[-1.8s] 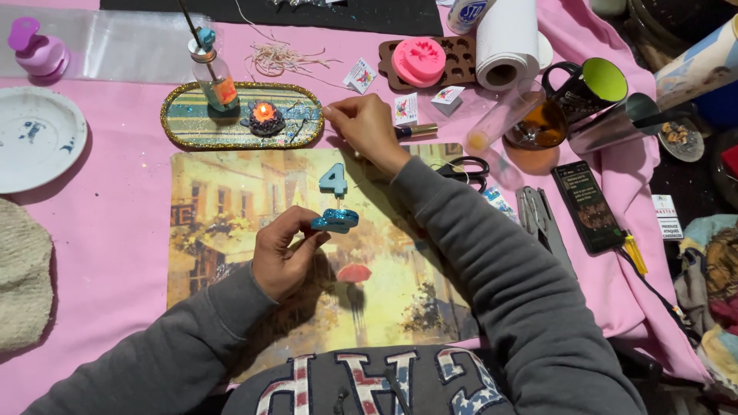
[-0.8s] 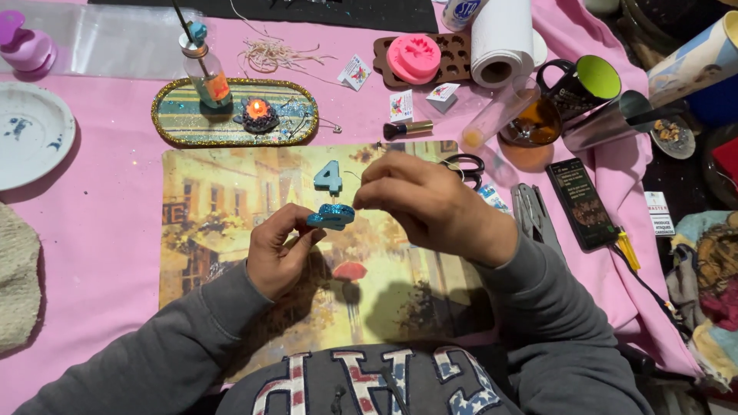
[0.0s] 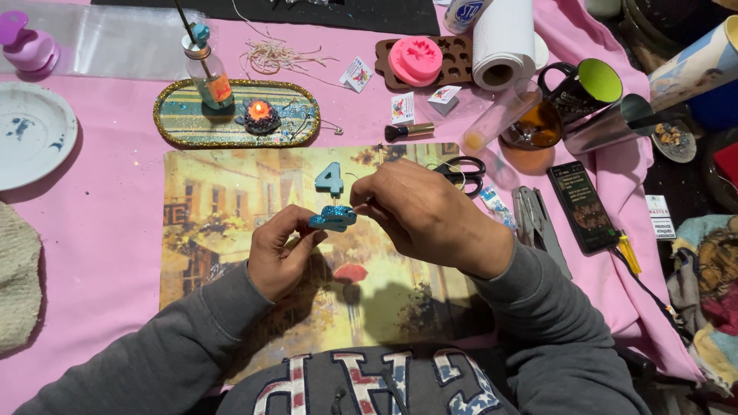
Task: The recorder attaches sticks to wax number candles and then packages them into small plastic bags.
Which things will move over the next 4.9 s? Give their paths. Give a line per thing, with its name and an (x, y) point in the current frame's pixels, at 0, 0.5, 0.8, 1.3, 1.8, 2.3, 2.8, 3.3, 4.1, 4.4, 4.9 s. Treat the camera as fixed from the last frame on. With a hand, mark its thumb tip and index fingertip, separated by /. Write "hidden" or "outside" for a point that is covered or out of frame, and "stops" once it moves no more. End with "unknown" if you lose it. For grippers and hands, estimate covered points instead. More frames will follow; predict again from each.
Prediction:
blue number 2 candle: (334, 218) (333, 217) (333, 217) (334, 217) (333, 217) (330, 217) (319, 204) (303, 177) (303, 190) stops
blue number 4 candle: (330, 179) (330, 179) (330, 179) (330, 179) (330, 179) (330, 179) (330, 179) (331, 185) (354, 235) (344, 228) (319, 221)
short white wick: hidden hidden hidden hidden hidden hidden hidden (322, 151) (322, 164) stops
left hand: (325, 227)/(325, 227) (325, 227)/(325, 226) (323, 226)/(325, 226) (323, 227)/(325, 227) (323, 226)/(324, 227) (323, 225)/(324, 225) (317, 220)/(317, 219) (296, 206)/(295, 208) (288, 215)/(279, 216) (301, 213)/(322, 204) (328, 239)/(325, 232)
right hand: (357, 200)/(350, 196) (350, 203)/(345, 201) (348, 203)/(337, 200) (356, 201)/(344, 207) (350, 200)/(340, 204) (350, 201)/(339, 201) (380, 188)/(378, 178) (330, 214)/(349, 222) (358, 264)/(372, 269) (349, 255)/(361, 262) (323, 248)/(338, 255)

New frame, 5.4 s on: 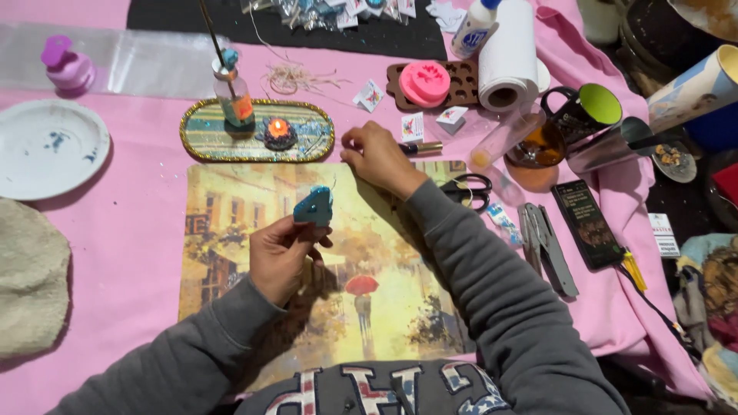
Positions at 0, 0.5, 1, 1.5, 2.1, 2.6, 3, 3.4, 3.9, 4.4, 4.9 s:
blue number 4 candle: (314, 209) (318, 215) (322, 223) (323, 223) (324, 224) stops
opened metal safety pin: (316, 126) (299, 111) stops
left hand: (324, 228)/(321, 223) (324, 237)/(327, 230) (325, 240)/(325, 228) (325, 239)/(326, 230) (326, 241)/(327, 231) stops
right hand: (343, 154)/(345, 143) (319, 132)/(317, 132) stops

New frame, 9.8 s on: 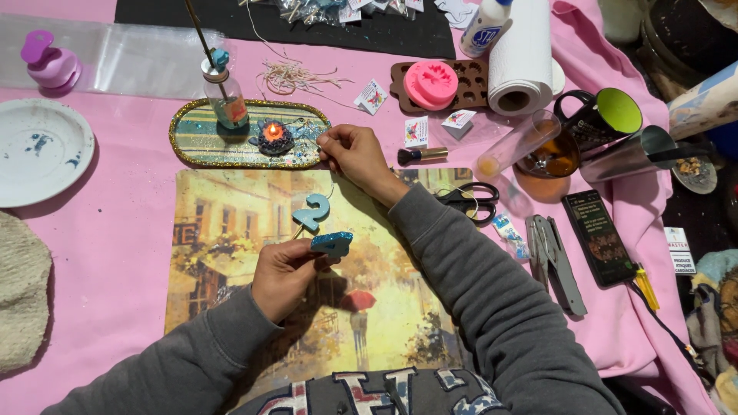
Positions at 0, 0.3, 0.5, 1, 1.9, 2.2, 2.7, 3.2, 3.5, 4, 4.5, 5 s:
opened metal safety pin: (300, 121) (300, 121) (301, 121) (300, 120) (301, 119) (345, 75) (383, 240) (368, 246) (362, 245) stops
left hand: (333, 258)/(335, 249) (331, 259)/(334, 250) (332, 258)/(334, 249) (332, 258)/(334, 249) (332, 255)/(334, 248) (321, 259)/(331, 240) (315, 269)/(332, 244) (317, 266)/(329, 246) stops
right hand: (322, 139)/(319, 141) (322, 138)/(319, 141) (322, 139)/(319, 140) (321, 138)/(319, 140) (323, 138)/(320, 138) (373, 116)/(364, 106) (444, 247)/(435, 240) (433, 248)/(418, 244) (425, 249)/(410, 246) stops

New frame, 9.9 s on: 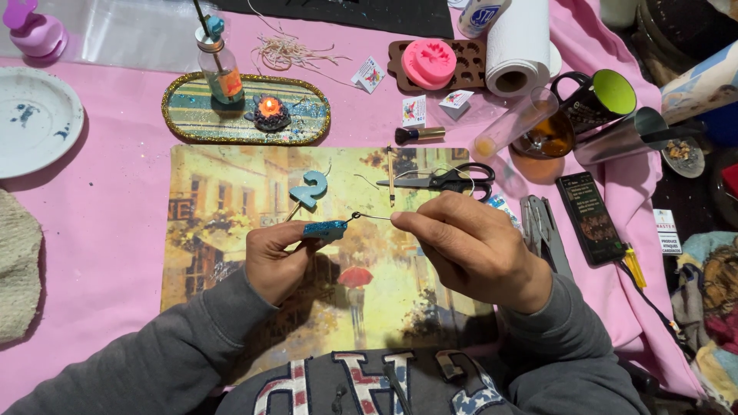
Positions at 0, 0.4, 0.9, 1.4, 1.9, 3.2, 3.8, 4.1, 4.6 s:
opened metal safety pin: (355, 214) (355, 213) (353, 216) (361, 210) (359, 211) (358, 199) (355, 204) (355, 217) (352, 215)
right hand: (417, 229)/(398, 216) (415, 226)/(397, 216) (415, 230)/(395, 217) (426, 222)/(405, 213) (423, 223)/(404, 213) (416, 212)/(402, 199) (416, 217)/(398, 204) (418, 225)/(400, 218) (415, 226)/(394, 217)

